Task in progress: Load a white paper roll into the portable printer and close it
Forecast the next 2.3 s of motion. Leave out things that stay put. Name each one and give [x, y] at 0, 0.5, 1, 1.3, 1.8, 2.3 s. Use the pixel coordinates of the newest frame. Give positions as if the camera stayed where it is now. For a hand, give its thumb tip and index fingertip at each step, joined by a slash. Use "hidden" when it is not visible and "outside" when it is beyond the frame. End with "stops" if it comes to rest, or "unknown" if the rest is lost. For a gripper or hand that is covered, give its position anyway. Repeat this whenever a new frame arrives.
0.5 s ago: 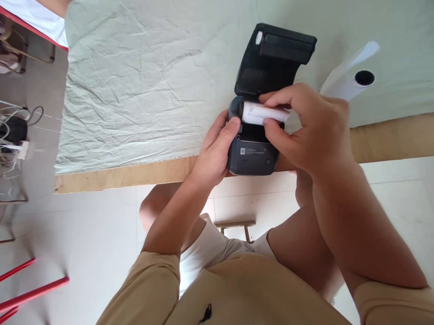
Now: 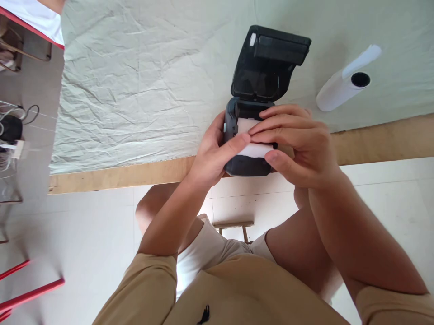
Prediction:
dark gray portable printer: [252, 122] [255, 133] [254, 135] [256, 135] stops
small white paper roll: [252, 135] [256, 147] hidden hidden hidden hidden
left hand: [251, 129]/[247, 119] [262, 140]/[234, 99] [257, 119]/[244, 120] [260, 127]/[247, 125] [260, 125]/[251, 124] [255, 122]/[247, 123]
right hand: [257, 154]/[247, 154] [257, 137]/[267, 86] [262, 141]/[264, 101] [262, 136]/[265, 98] [264, 132]/[263, 99] [264, 132]/[263, 102]

